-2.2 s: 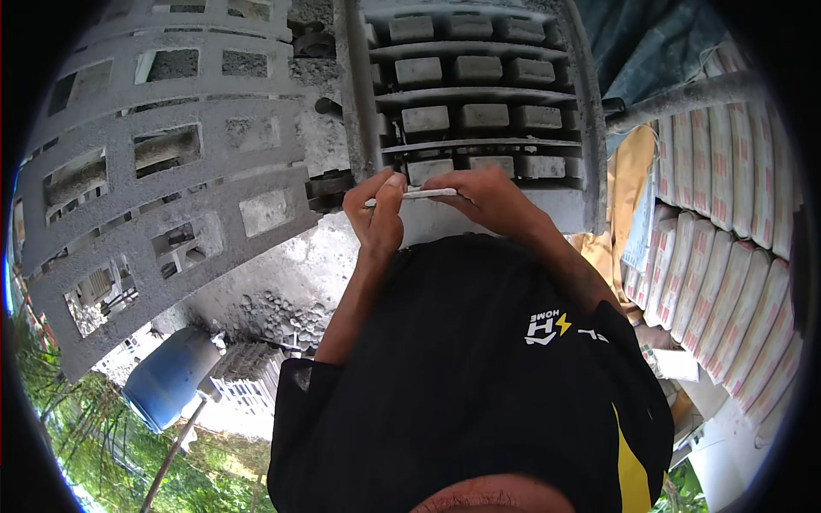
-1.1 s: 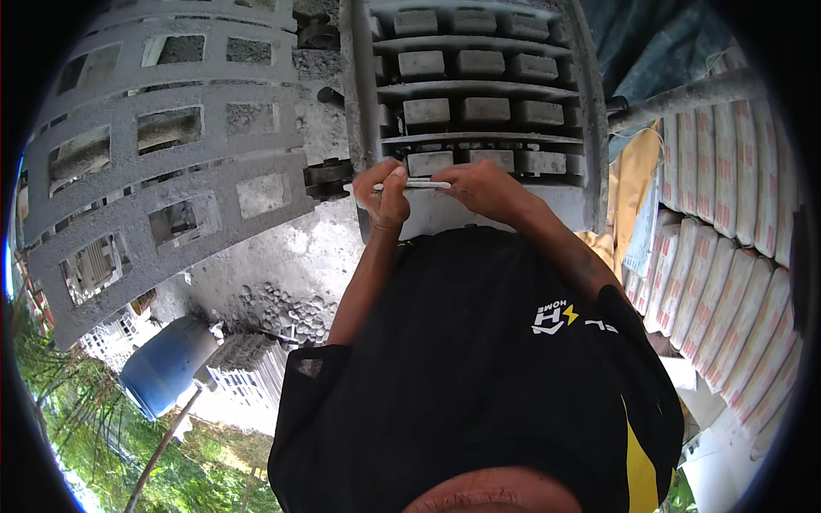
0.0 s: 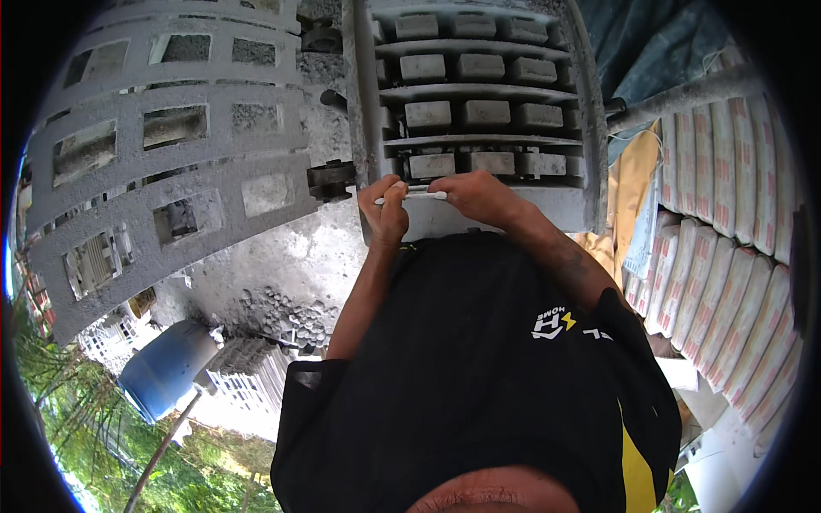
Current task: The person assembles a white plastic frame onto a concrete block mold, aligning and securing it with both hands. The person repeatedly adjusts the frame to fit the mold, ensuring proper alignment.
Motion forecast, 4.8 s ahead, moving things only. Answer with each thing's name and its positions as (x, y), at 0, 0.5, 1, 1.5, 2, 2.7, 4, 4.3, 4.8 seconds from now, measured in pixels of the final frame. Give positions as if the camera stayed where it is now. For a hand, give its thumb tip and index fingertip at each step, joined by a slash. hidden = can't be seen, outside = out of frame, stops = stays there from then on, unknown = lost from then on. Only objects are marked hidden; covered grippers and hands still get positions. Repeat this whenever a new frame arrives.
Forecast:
white ladder-shaped plastic frame: (416, 196) (418, 201) (447, 172) (553, 183) (524, 180) (599, 191) (646, 121) (658, 120) (581, 156)
left hand: (394, 180)/(398, 191) (398, 185)/(399, 200) (429, 150)/(424, 182) (551, 172)/(537, 193) (519, 166)/(511, 183) (602, 176)/(584, 187) (635, 85)/(616, 133) (648, 83)/(624, 128) (581, 145)/(566, 159)
right hand: (440, 193)/(431, 185) (442, 200)/(434, 190) (465, 180)/(462, 166) (559, 179)/(547, 182) (532, 164)/(519, 174) (601, 169)/(591, 177) (686, 125)/(652, 125) (706, 133)/(658, 133) (585, 147)/(584, 157)

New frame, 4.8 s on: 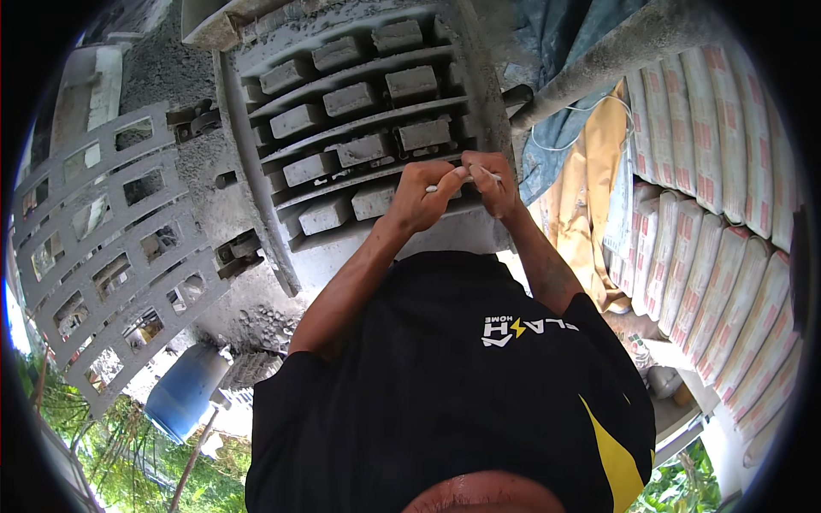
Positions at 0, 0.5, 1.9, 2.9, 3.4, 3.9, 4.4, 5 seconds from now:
white ladder-shaped plastic frame: (463, 181) (439, 177) (376, 360) (447, 229) (454, 206) (448, 213) (456, 217) (464, 217)
left hand: (457, 170)/(445, 188) (428, 163)/(421, 184) (321, 408)/(333, 390) (444, 235)/(439, 231) (456, 218)/(452, 220) (445, 222)/(443, 220) (454, 225)/(452, 221) (461, 226)/(462, 211)
right hand: (462, 171)/(474, 177) (437, 156)/(439, 176) (369, 420)/(394, 377) (447, 215)/(449, 209) (463, 190)/(464, 186) (453, 191)/(452, 195) (464, 190)/(461, 199) (473, 191)/(473, 204)

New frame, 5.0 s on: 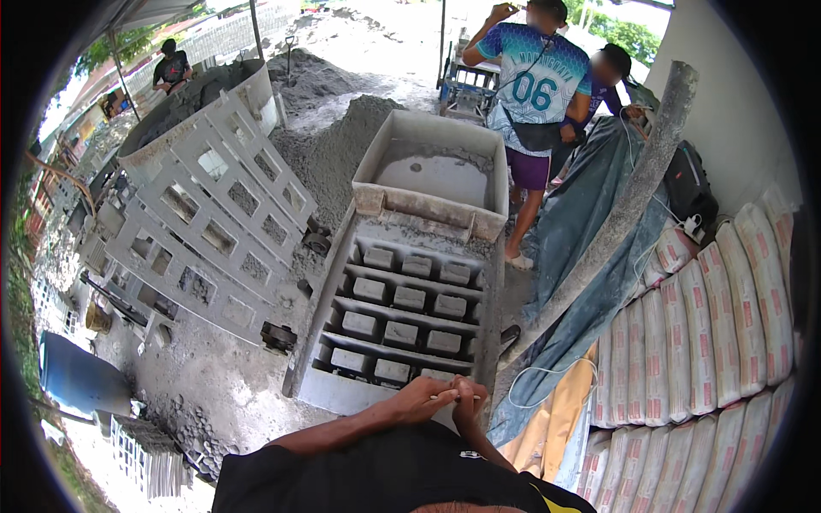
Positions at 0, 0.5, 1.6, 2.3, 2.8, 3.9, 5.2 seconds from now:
white ladder-shaped plastic frame: (455, 395) (444, 378) (366, 312) (294, 323) (309, 299) (321, 322) (327, 323)
left hand: (457, 391)/(456, 390) (446, 375)/(443, 379) (352, 292)/(345, 313) (230, 312)/(238, 339) (245, 269)/(252, 303) (314, 306)/(313, 320) (313, 304)/(314, 321)
right hand: (467, 381)/(462, 394) (449, 369)/(444, 380) (382, 315)/(378, 329) (247, 366)/(258, 351) (256, 320)/(269, 307) (316, 318)/(324, 335) (315, 320)/(326, 338)

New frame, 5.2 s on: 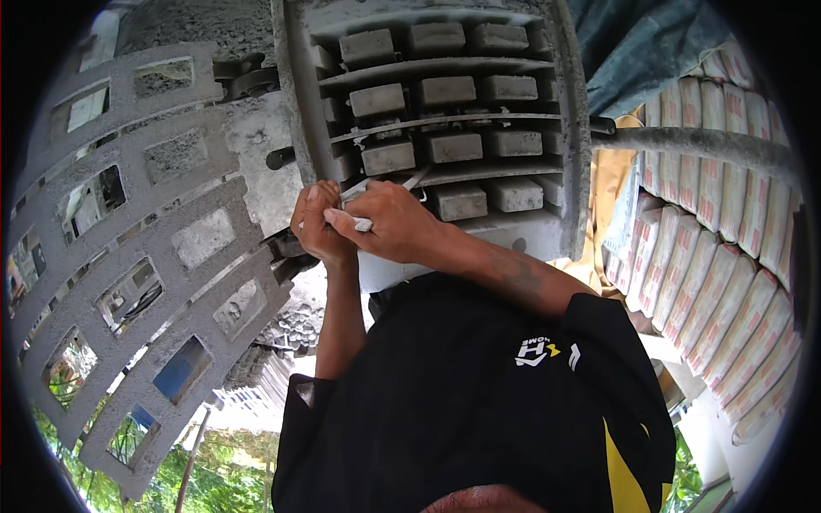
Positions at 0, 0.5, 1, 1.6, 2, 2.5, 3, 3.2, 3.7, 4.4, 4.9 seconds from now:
white ladder-shaped plastic frame: (353, 212) (354, 209) (351, 200) (353, 180) (363, 182) (340, 208) (373, 194) (346, 184) (354, 216) (361, 200) (360, 178)
left hand: (314, 198)/(330, 217) (312, 190)/(329, 208) (307, 180)/(321, 204) (327, 157)/(346, 181) (334, 151)/(349, 181) (317, 170)/(333, 198) (351, 160)/(357, 182) (325, 145)/(346, 177) (321, 194)/(344, 211) (332, 161)/(346, 190) (333, 144)/(342, 175)
right hand: (337, 229)/(364, 234) (333, 221)/(362, 226) (326, 213)/(358, 219) (344, 190)/(355, 192) (354, 181)/(360, 193) (344, 193)/(369, 209) (368, 187)/(385, 204) (344, 170)/(387, 199) (352, 217)/(372, 222) (362, 200)/(375, 205) (357, 171)/(371, 186)

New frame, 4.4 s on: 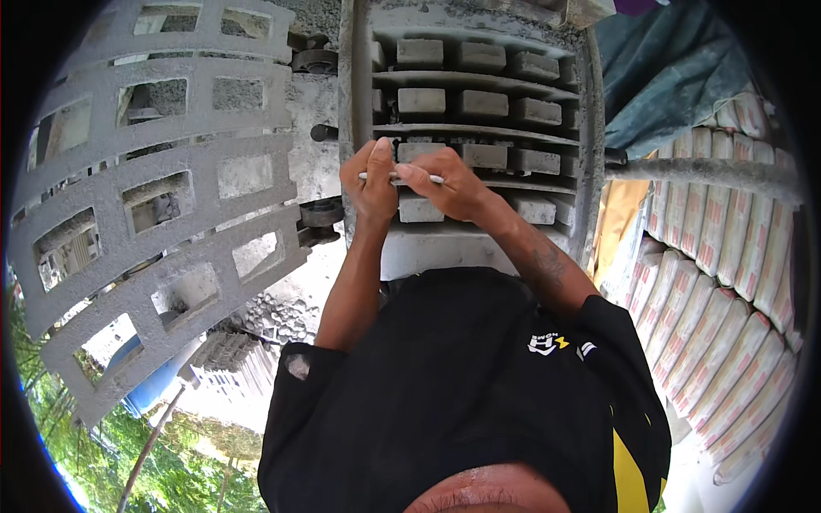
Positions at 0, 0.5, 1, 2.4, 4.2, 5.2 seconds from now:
white ladder-shaped plastic frame: (399, 178) (402, 158) (319, 141) (414, 129) (453, 121) (446, 114)
left hand: (381, 137)/(385, 167) (384, 122)/(385, 153) (213, 38)/(294, 77) (397, 100)/(401, 127) (440, 88)/(435, 119) (437, 83)/(432, 116)
right hand: (403, 174)/(409, 187) (402, 150)/(408, 170) (333, 132)/(324, 134) (420, 117)/(422, 132) (459, 107)/(464, 128) (451, 107)/(450, 120)

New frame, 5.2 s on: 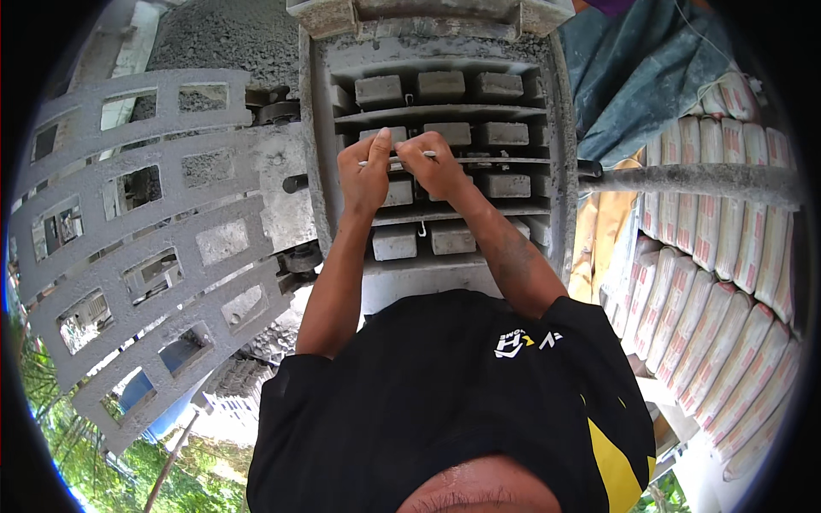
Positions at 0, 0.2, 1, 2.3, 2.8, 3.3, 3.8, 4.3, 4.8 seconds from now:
white ladder-shaped plastic frame: (396, 159) (402, 161) (441, 189) (474, 185) (486, 197) (480, 185) (526, 175) (541, 172) (543, 171)
left hand: (383, 130)/(384, 162) (379, 127)/(390, 166) (429, 166)/(431, 179) (464, 164)/(456, 189) (476, 183)/(469, 206) (466, 163)/(468, 188) (520, 156)/(508, 185) (544, 151)/(523, 183) (545, 156)/(524, 184)
right hand: (400, 152)/(403, 162) (408, 142)/(406, 158) (455, 163)/(464, 178) (484, 166)/(494, 185) (489, 183)/(498, 202) (498, 161)/(505, 180) (542, 152)/(541, 172) (559, 148)/(552, 165) (552, 155)/(548, 172)

